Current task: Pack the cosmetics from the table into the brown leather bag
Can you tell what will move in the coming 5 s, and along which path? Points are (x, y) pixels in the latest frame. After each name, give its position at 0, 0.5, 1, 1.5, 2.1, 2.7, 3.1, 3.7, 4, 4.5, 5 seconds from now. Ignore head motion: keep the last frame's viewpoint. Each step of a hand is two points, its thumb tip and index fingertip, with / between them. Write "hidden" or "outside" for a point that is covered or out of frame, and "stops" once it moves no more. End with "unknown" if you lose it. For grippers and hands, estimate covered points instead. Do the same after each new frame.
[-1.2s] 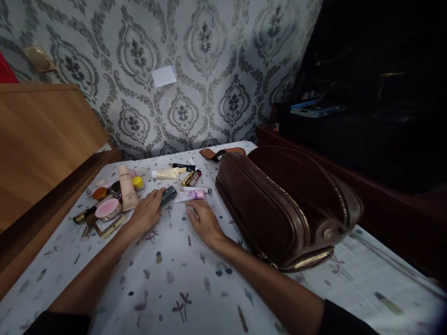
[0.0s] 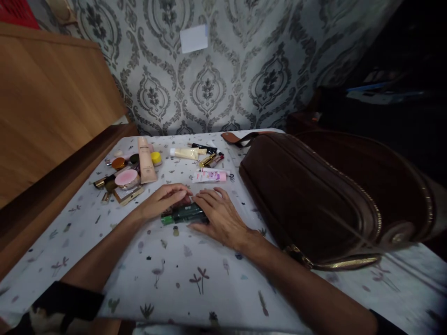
dark green bottle: (184, 215) (180, 233) (209, 199) (215, 195) (195, 201) (194, 208) (199, 208) (194, 210) (201, 209) (209, 221) (195, 215)
left hand: (187, 192)/(193, 197) (186, 188)/(193, 197) (188, 192)/(206, 190) (207, 214)/(208, 192) (178, 185)/(183, 192) (189, 188)/(189, 205) (188, 197)/(193, 201) (193, 195)/(187, 209) (198, 217)/(200, 198) (202, 208)/(204, 210) (190, 221)/(193, 215)
right hand: (187, 226)/(188, 202) (177, 247)/(181, 222) (200, 195)/(201, 191) (230, 172)/(226, 177) (211, 188)/(211, 205) (210, 196)/(206, 202) (204, 190)/(209, 212) (193, 219)/(199, 207) (195, 216)/(202, 208) (201, 230)/(202, 222) (206, 213)/(200, 211)

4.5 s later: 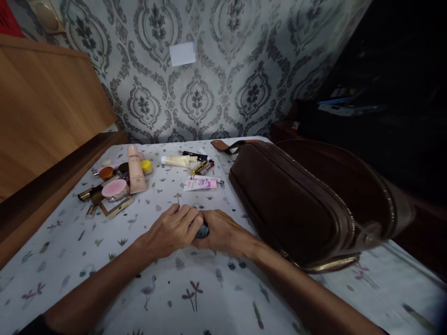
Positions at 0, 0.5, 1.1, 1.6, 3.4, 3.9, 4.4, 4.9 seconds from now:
dark green bottle: (200, 230) (187, 224) (192, 218) (206, 225) (207, 198) (212, 198) (273, 191) (387, 162)
left hand: (193, 217)/(196, 219) (182, 231)/(184, 224) (190, 221)/(199, 206) (205, 179)/(197, 189) (196, 169)/(198, 181) unknown
right hand: (193, 240)/(194, 232) (198, 222)/(192, 220) (193, 234)/(196, 225) (210, 218)/(192, 229) (217, 207)/(210, 188) (251, 165)/(226, 171) unknown

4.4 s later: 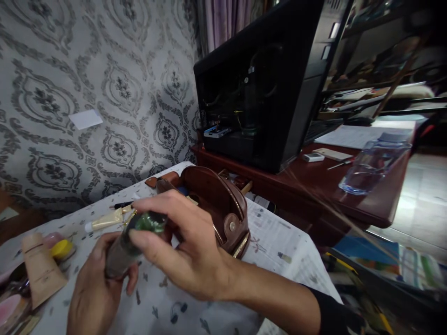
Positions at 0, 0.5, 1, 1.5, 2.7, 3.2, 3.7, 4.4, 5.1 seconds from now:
dark green bottle: (133, 242) (191, 189) (196, 177) (191, 184) (188, 185) (189, 186) (188, 185) (188, 184) (187, 181)
left hand: (125, 246)/(121, 245) (178, 214)/(177, 193) (175, 217)/(183, 207) (176, 218)/(183, 207) stops
right hand: (129, 236)/(125, 213) (204, 161)/(197, 155) (191, 163)/(188, 160) (189, 172)/(184, 171) (188, 175)/(184, 174) (186, 175)/(185, 163) (189, 174)/(187, 172) (189, 173)/(187, 172) (144, 252)/(150, 249)

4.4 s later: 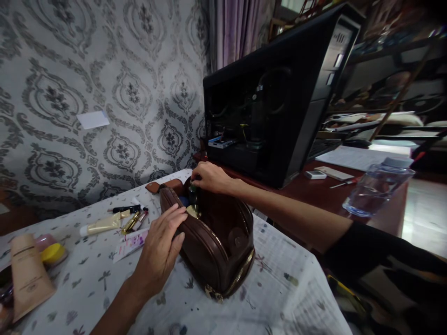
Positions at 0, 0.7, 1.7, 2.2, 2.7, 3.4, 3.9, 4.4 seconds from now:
right hand: (194, 182)/(192, 180) (150, 266)/(155, 263) (128, 268)/(126, 285) (133, 276)/(132, 291) stops

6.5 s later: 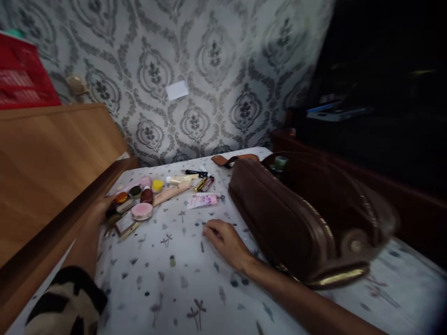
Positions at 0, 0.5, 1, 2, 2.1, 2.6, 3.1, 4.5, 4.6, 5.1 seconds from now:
pale pink tube with silver cap: hidden (129, 184) (148, 181) (152, 193) (152, 194) (153, 191) (158, 196) (168, 194) (170, 196) (175, 208)
small yellow-lidded jar: (158, 185) (158, 185) (158, 185) (162, 185) (173, 185) stops
left hand: (118, 189)/(114, 189) (122, 188)/(119, 185) (147, 195)/(150, 189) (145, 201)/(148, 188) (146, 201)/(149, 188) (152, 201)/(150, 188) (152, 209)/(156, 198) (170, 199)/(165, 192) (171, 201)/(168, 195) (173, 210)/(172, 209)

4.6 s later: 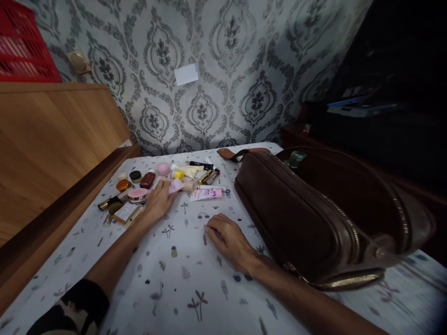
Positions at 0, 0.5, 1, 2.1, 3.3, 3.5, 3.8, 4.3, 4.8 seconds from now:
pale pink tube with silver cap: (174, 186) (179, 199) (182, 217) (196, 235) (189, 231) (193, 224) (200, 214) (191, 220) (199, 224)
left hand: (175, 192)/(172, 185) (177, 201)/(176, 199) (181, 219)/(179, 219) (193, 227)/(194, 224) (181, 205)/(187, 223) (173, 200)/(183, 209) (193, 224)/(197, 210) (196, 220)/(199, 214) (196, 229)/(192, 223)
right hand: (206, 226)/(209, 239) (206, 227)/(210, 240) (206, 226)/(210, 239) (199, 242)/(198, 231) (201, 237)/(191, 225) (205, 234)/(198, 220) (200, 228)/(201, 217) (202, 223)/(198, 212) (213, 208)/(208, 215)

